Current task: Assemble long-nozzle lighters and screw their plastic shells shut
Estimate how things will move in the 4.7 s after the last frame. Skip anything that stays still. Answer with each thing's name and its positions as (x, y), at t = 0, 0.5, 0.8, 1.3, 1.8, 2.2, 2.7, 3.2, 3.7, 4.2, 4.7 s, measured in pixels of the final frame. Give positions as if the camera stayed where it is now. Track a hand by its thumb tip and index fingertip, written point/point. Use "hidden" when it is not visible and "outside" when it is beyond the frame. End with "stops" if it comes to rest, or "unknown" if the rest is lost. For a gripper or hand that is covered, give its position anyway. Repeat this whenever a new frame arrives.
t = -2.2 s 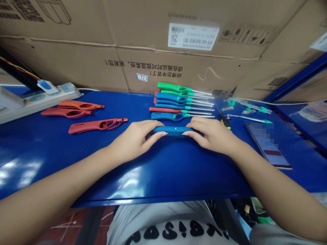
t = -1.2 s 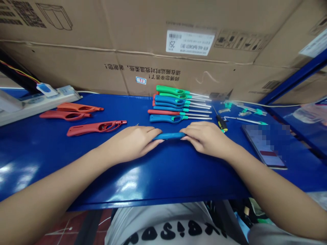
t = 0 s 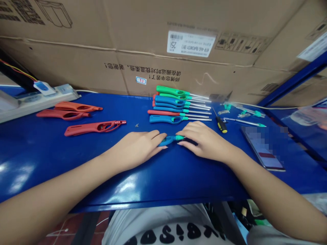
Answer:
blue long-nozzle lighter: (170, 140) (168, 147) (169, 146) (176, 142) (178, 142) (172, 148) (171, 149) (183, 145) stops
black and yellow screwdriver: (221, 124) (221, 124) (221, 124) (227, 113) (232, 105) (162, 134) (159, 136) (195, 113) (202, 120) (202, 121) (189, 125)
small metal screw: hidden hidden hidden hidden hidden (133, 126) (133, 126) (160, 118) (164, 135) (165, 140) (168, 154)
left hand: (165, 149)/(165, 137) (164, 153)/(166, 148) (164, 153)/(168, 142) (159, 147)/(161, 139) (156, 148)/(162, 141) (162, 159)/(165, 151) (163, 159)/(165, 151) (170, 155)/(173, 143) (168, 138)/(168, 138) (170, 144)/(169, 143) (173, 158)/(174, 159)
right hand: (179, 144)/(175, 139) (179, 145)/(174, 144) (176, 146)/(176, 145) (199, 129)/(202, 125) (225, 106)/(225, 101) (170, 136)/(161, 129) (168, 138)/(160, 131) (210, 106)/(201, 109) (215, 105)/(205, 115) (214, 107)/(205, 117) (182, 122)/(182, 102)

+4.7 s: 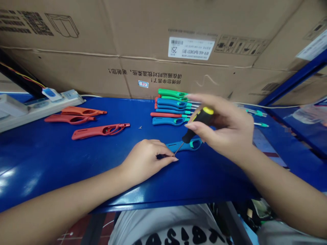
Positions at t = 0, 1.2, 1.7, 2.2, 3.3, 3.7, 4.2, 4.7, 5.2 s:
black and yellow screwdriver: (195, 127) (195, 121) (190, 125) (189, 128) (182, 132) (183, 127) (177, 124) stops
small metal screw: (174, 155) (175, 149) (172, 147) (171, 148) (170, 148) (171, 148) (170, 148) hidden hidden
left hand: (178, 158)/(179, 160) (177, 154)/(178, 154) (171, 155)/(175, 141) (170, 155)/(174, 145) (171, 154)/(172, 149) (172, 155)/(172, 150) stops
right hand: (187, 124)/(187, 105) (184, 134)/(195, 98) (179, 135)/(191, 106) (178, 139)/(191, 111) (177, 144)/(178, 118) (180, 140)/(180, 109) (176, 134)/(169, 107) (165, 131)/(162, 108) (178, 121)/(167, 108)

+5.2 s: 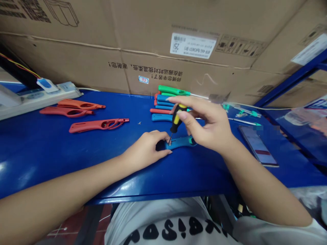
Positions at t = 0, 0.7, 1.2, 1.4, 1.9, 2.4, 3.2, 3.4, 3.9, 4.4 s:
black and yellow screwdriver: (177, 118) (182, 119) (178, 117) (178, 118) (187, 119) (182, 119) (182, 119) (181, 120) (182, 124) (183, 124)
right hand: (179, 115)/(169, 102) (175, 122)/(169, 103) (178, 115)/(165, 102) (180, 116)/(167, 101) (176, 121)/(171, 108) (184, 116)/(168, 102) (187, 116)/(168, 106) (179, 120)/(169, 106) (180, 124)/(169, 115) (183, 121)/(169, 109)

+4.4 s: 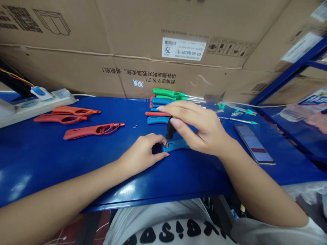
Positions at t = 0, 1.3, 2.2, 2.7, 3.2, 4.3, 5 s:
blue long-nozzle lighter: (180, 144) (176, 142) (173, 98) (170, 98) stops
black and yellow screwdriver: (171, 128) (242, 95) (214, 118) (211, 120) stops
red lighter shell half: (93, 130) (93, 130) (93, 130) (97, 129) (124, 133) (167, 138) (166, 137)
red lighter shell half: (93, 133) (93, 133) (96, 132) (97, 132) (124, 137) (169, 159) (170, 151)
metal nozzle tube with teal tip and wires: (239, 120) (239, 120) (239, 120) (239, 120) (239, 120) (239, 120) (232, 117)
left hand: (167, 154)/(167, 147) (157, 142)/(164, 138) (162, 98)/(164, 95) (116, 122)/(122, 114) (111, 141)/(120, 136) (166, 148)/(165, 133) (160, 158)/(168, 151)
right hand: (173, 124)/(159, 113) (232, 96)/(232, 95) (207, 122)/(207, 116) (211, 113)/(212, 106) (195, 124)/(191, 117) (186, 135)/(196, 135) (235, 120)/(232, 117)

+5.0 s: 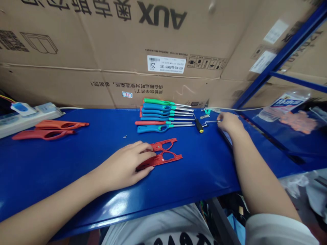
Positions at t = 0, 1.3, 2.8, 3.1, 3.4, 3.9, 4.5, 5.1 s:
red lighter shell half: (159, 159) (154, 158) (154, 161) stops
metal nozzle tube with teal tip and wires: (217, 121) (169, 147) (171, 158) (171, 155) stops
left hand: (150, 167)/(158, 159) (149, 149)/(154, 146) (150, 158)/(154, 157) (149, 157)/(155, 156) (149, 155)/(153, 157) (149, 155)/(153, 155) (148, 157)/(152, 161) (146, 171)/(149, 159)
right hand: (220, 124)/(217, 121) (173, 150)/(170, 151) (175, 160)/(179, 161) (174, 157)/(179, 156) (170, 163)/(168, 156) (165, 162)/(165, 159) stops

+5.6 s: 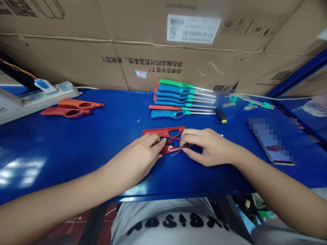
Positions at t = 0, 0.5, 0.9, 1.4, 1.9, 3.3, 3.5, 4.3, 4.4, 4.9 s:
red lighter shell half: (167, 148) (173, 149) (171, 147) (172, 147) stops
left hand: (160, 153)/(167, 143) (168, 153)/(175, 147) (163, 154)/(173, 147) (163, 154)/(175, 150) (163, 154)/(177, 150) (160, 155)/(176, 151) (160, 155)/(178, 150) (162, 153)/(176, 151) stops
right hand: (185, 149)/(182, 150) (180, 143)/(179, 148) (187, 150)/(185, 150) (181, 151)/(181, 149) (183, 148)/(184, 146) (184, 150)/(183, 151) (185, 149)/(184, 152) (187, 152)/(179, 153) (188, 152)/(181, 152) (188, 150)/(183, 151)

